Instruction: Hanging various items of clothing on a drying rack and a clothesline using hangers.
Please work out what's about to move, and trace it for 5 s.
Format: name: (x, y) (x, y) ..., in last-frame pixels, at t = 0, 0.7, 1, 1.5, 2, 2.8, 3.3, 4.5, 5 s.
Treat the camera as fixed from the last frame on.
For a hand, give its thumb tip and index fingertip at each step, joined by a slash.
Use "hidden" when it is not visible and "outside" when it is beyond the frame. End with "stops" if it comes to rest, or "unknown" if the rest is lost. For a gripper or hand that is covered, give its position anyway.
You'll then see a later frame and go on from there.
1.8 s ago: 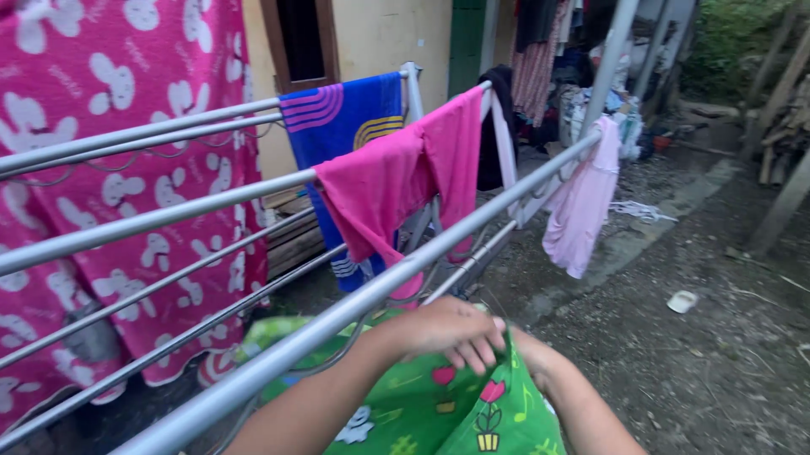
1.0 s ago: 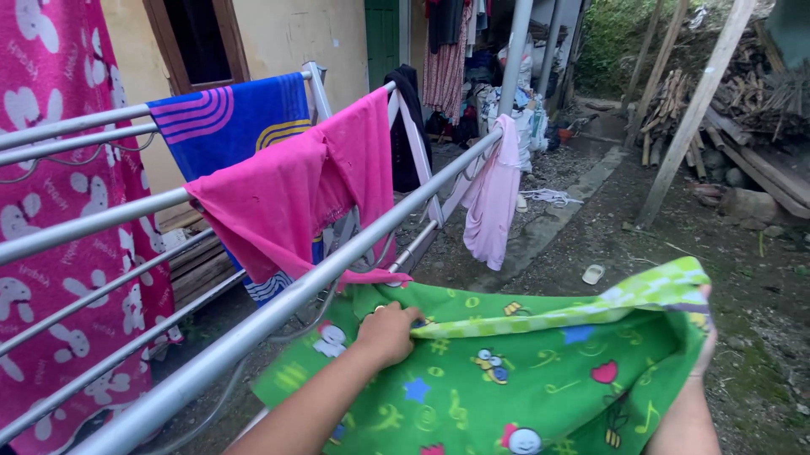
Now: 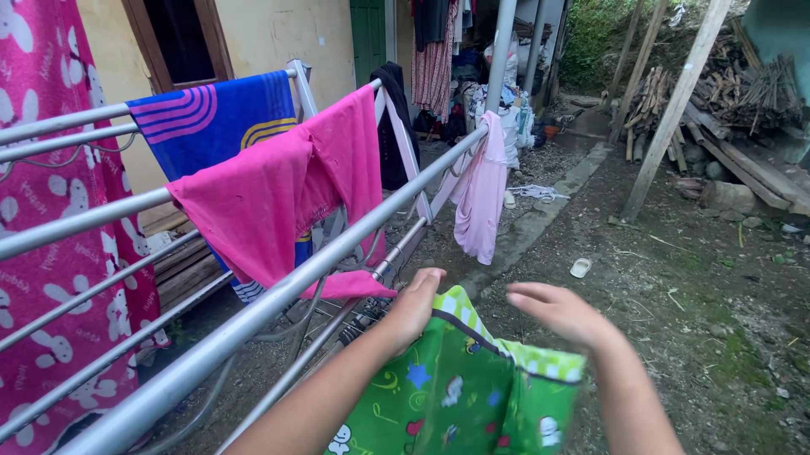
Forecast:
green cartoon-print pillowcase: (462, 392) (426, 396) (449, 405) (454, 395) (501, 384) (334, 422) (339, 413) (478, 383) (489, 368)
thin wire hanger: hidden hidden hidden hidden hidden hidden (368, 306) (506, 365) (469, 364)
left hand: (433, 274)/(444, 274) (440, 304)/(451, 294) (457, 308)/(461, 300) (471, 361)/(463, 331) (394, 362)/(397, 351) (351, 324)/(355, 324) (334, 327)/(335, 331) (491, 274)/(504, 282) (453, 286)/(475, 291)
right hand: (513, 300)/(510, 290) (472, 328)/(475, 324) (463, 320)/(460, 311) (489, 275)/(495, 276) (653, 280)/(650, 282) (398, 315)/(399, 295) (364, 300)/(370, 292) (548, 375)/(528, 330) (503, 277)/(505, 271)

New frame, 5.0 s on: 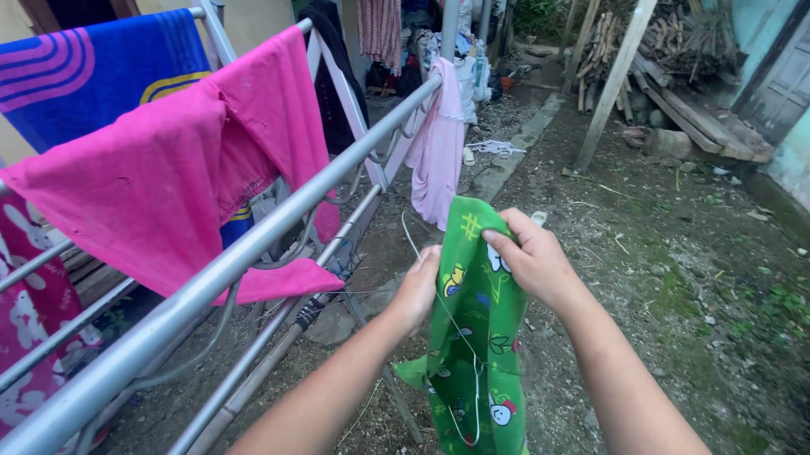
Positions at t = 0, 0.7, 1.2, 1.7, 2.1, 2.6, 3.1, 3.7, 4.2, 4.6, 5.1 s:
green cartoon-print pillowcase: (475, 329) (498, 220) (550, 245) (462, 331) (450, 314) (462, 316) (496, 319) (471, 355) (504, 338) (517, 369) (494, 351)
thin wire hanger: (453, 326) (494, 296) (506, 315) (481, 263) (474, 253) (481, 268) (464, 278) (507, 243) (516, 247) (509, 250) (504, 248)
left hand: (432, 249)/(455, 252) (425, 273)/(428, 263) (433, 248)/(447, 266) (421, 218)/(455, 233) (403, 194)/(435, 210) (420, 219)/(444, 230) (443, 248)/(464, 262) (436, 216)/(444, 236) (420, 254)/(429, 264) (423, 274)/(429, 277) (399, 267)/(407, 272)
right hand: (487, 236)/(488, 230) (566, 3)/(580, 14) outside/(686, 29) (547, 304)/(519, 261) (554, 269)/(525, 295) (538, 244)/(519, 240) (576, 247)/(587, 205) (525, 245)/(508, 248) (527, 243)/(516, 250) (522, 243)/(519, 254) (516, 239)/(517, 243)

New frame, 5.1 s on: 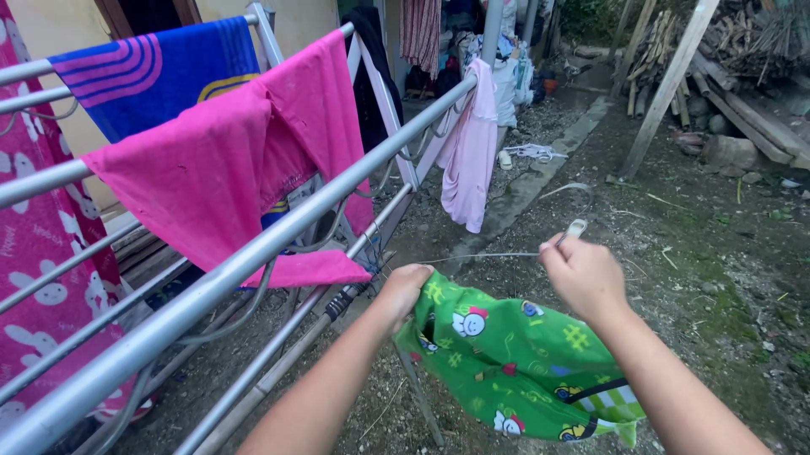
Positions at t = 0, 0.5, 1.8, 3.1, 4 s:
green cartoon-print pillowcase: (519, 360) (540, 358) (378, 353) (411, 308) (411, 308)
blue patterned shorts: (162, 73) (162, 73) (162, 73) (162, 73) (158, 100)
thin wire hanger: (534, 255) (548, 242) (376, 232) (325, 238) (325, 238)
bright pink pants: (240, 152) (240, 152) (240, 152) (256, 144) (238, 147)
left hand: (426, 269)/(434, 275) (418, 267)/(426, 252) (288, 299)/(312, 304) (218, 257)/(215, 254) (211, 259)/(219, 266)
right hand: (547, 247)/(548, 251) (559, 227)/(564, 232) (371, 247)/(403, 238) (167, 245)/(161, 234) (205, 228)/(205, 202)

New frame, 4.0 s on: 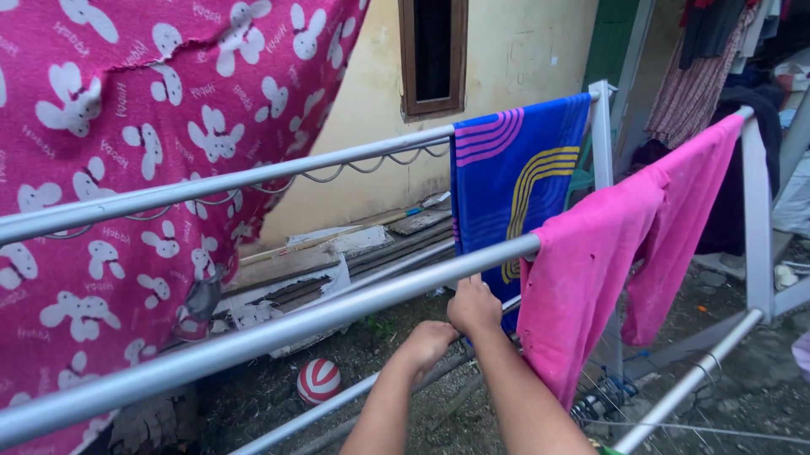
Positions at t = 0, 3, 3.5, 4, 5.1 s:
blue patterned shorts: (516, 190) outside outside outside outside
thin wire hanger: hidden hidden hidden (665, 426) (781, 423)
right hand: (458, 300)/(463, 272) outside outside (732, 432)/(711, 416) outside/(791, 427)

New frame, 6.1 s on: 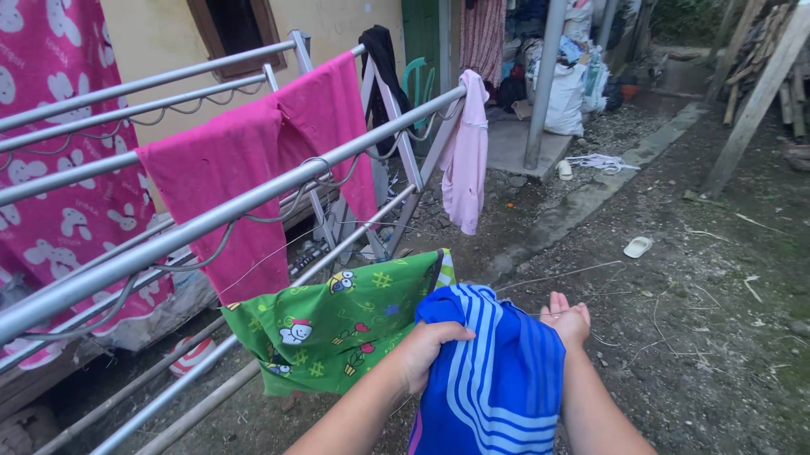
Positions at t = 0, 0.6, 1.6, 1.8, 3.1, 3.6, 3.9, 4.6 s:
blue patterned shorts: (491, 373) (493, 398) (515, 406) (514, 398) (568, 331) (471, 413) (478, 424) (553, 372)
thin wire hanger: (557, 281) (645, 329) (492, 344) (476, 339) hidden (513, 382) (552, 319) (607, 285)
left hand: (469, 335)/(481, 326) (496, 309)/(516, 323) (502, 300)/(518, 326) (481, 295)/(513, 314) (457, 331)/(473, 341) (435, 294)/(451, 296) (446, 281)/(459, 284) outside/(583, 448)
right hand: (577, 308)/(583, 303) (638, 310)/(629, 287) (521, 350)/(531, 337) (523, 323)/(532, 314) (676, 168)/(696, 176) (532, 442)/(493, 405) (555, 322)/(554, 334) (599, 269)/(599, 275)

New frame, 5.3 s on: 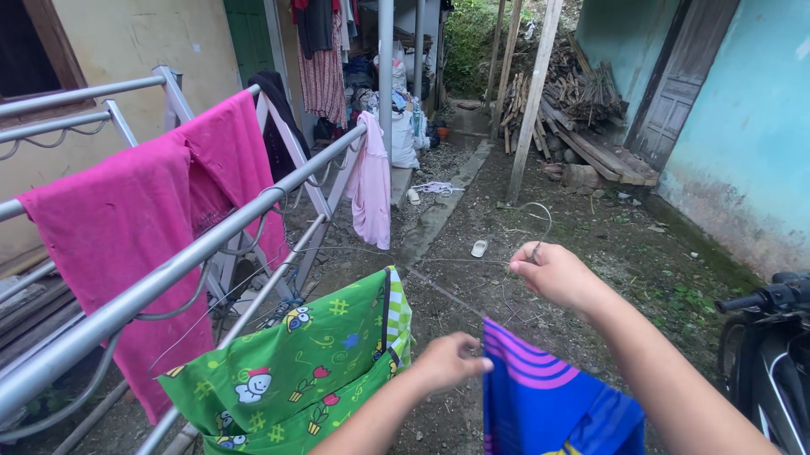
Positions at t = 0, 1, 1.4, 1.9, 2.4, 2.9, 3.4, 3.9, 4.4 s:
blue patterned shorts: (557, 398) (491, 379) (465, 356) (446, 362) (461, 359) (496, 371) (364, 397) (295, 403) (306, 430)
thin wire hanger: (506, 265) (524, 259) (533, 272) (476, 283) (453, 252) (490, 250) (336, 245) (253, 289) (254, 288)
left hand: (492, 369)/(478, 350) (452, 296)/(440, 292) (432, 268)/(431, 271) (423, 248)/(434, 252) (385, 251)/(396, 249) (422, 317)/(422, 294) (278, 366)/(296, 344) (204, 420)/(197, 421) outside
right hand: (511, 268)/(513, 273) (542, 260)/(532, 269) (553, 279)/(543, 286) (500, 370)/(501, 348) (555, 355)/(546, 339) (525, 255)/(520, 251) (377, 247)/(373, 243) (280, 282)/(278, 275) (290, 272)/(282, 260)

